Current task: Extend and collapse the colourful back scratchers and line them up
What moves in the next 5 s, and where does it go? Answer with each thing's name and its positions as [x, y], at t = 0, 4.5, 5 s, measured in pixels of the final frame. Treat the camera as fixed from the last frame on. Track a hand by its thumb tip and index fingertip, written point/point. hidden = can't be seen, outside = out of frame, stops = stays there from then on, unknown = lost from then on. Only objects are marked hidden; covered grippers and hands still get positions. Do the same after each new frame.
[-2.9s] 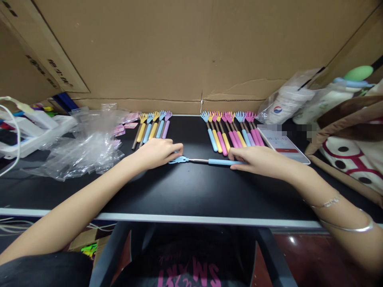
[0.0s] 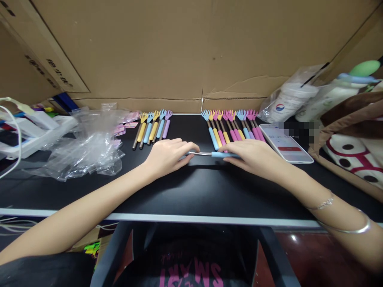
light blue telescopic back scratcher: [209, 154] [201, 113] [199, 120]
left hand: [192, 154]/[195, 150] [87, 100]/[74, 92] [79, 107]/[69, 99]
right hand: [225, 158]/[221, 153] [338, 106]/[341, 107] unknown

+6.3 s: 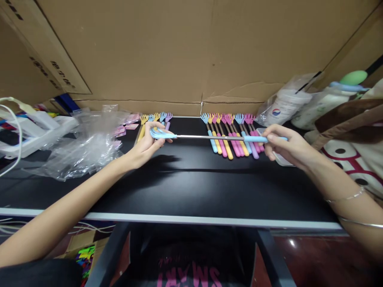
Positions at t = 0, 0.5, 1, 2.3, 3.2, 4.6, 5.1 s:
light blue telescopic back scratcher: [215, 138] [216, 148] [214, 154] [210, 152] [210, 137] [207, 141] [212, 153]
left hand: [166, 140]/[165, 133] [179, 151]/[181, 140] [183, 155]/[188, 148] [194, 152]/[194, 150] [137, 137]/[133, 133] [158, 138]/[156, 139] [190, 155]/[184, 157]
right hand: [264, 138]/[263, 138] [246, 150]/[238, 149] [238, 158]/[231, 151] [214, 155]/[220, 152] [279, 140]/[285, 138] [253, 148]/[257, 148] [221, 155]/[226, 156]

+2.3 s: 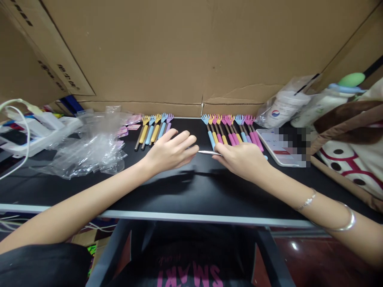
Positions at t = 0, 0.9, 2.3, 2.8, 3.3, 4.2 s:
light blue telescopic back scratcher: [209, 152] [210, 138] [207, 142] [212, 153] [210, 156] [212, 130]
left hand: [194, 152]/[194, 150] [139, 137]/[136, 133] [159, 138]/[157, 140] [190, 155]/[184, 157] [196, 154]/[190, 155] [128, 126]/[121, 127]
right hand: [214, 155]/[220, 153] [277, 140]/[283, 139] [252, 148]/[256, 148] [220, 155]/[226, 156] [211, 158]/[218, 157] [297, 140]/[297, 138]

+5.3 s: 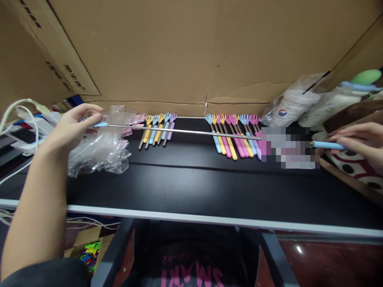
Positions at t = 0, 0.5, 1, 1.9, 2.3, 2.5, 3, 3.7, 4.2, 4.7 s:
light blue telescopic back scratcher: [212, 134] [213, 130] [212, 134] [221, 143] [218, 144] [215, 146] [213, 150] [213, 156] [212, 167] [212, 157]
left hand: [106, 115]/[103, 112] [100, 118]/[92, 101] [119, 123]/[115, 116] [158, 142]/[154, 137] [175, 144]/[177, 139] [173, 147]/[175, 144] [175, 149]/[171, 149] [189, 157]/[187, 152] [198, 164]/[195, 161] [189, 154]/[180, 154]

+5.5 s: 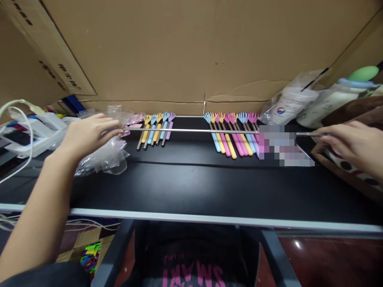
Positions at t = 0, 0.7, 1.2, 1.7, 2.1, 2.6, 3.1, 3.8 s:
light blue telescopic back scratcher: [215, 132] [216, 137] [212, 131] [210, 134] [207, 138] [210, 138] [222, 143] [211, 150]
left hand: [123, 129]/[120, 130] [110, 130]/[111, 125] [105, 122]/[96, 121] [95, 128]/[83, 121] [113, 132]/[103, 123] [142, 133]/[138, 126] [156, 149]/[151, 147] [185, 153]/[185, 150]
right hand: [314, 139]/[314, 134] [320, 147]/[318, 139] [336, 131]/[335, 123] unknown

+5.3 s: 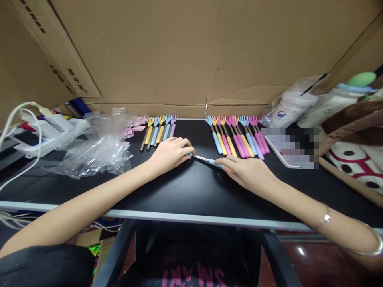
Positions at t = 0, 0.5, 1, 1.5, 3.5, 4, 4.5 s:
light blue telescopic back scratcher: [208, 161] [208, 163] [207, 146] [209, 135] stops
left hand: [191, 156]/[192, 154] [197, 150]/[200, 146] [200, 159]/[201, 159] [198, 160]/[204, 159] [240, 277]/[241, 263] [214, 285]/[221, 285] [177, 135]/[179, 132]
right hand: [225, 167]/[217, 163] [220, 188]/[208, 170] [209, 171]/[204, 152] [207, 154]/[206, 140] unknown

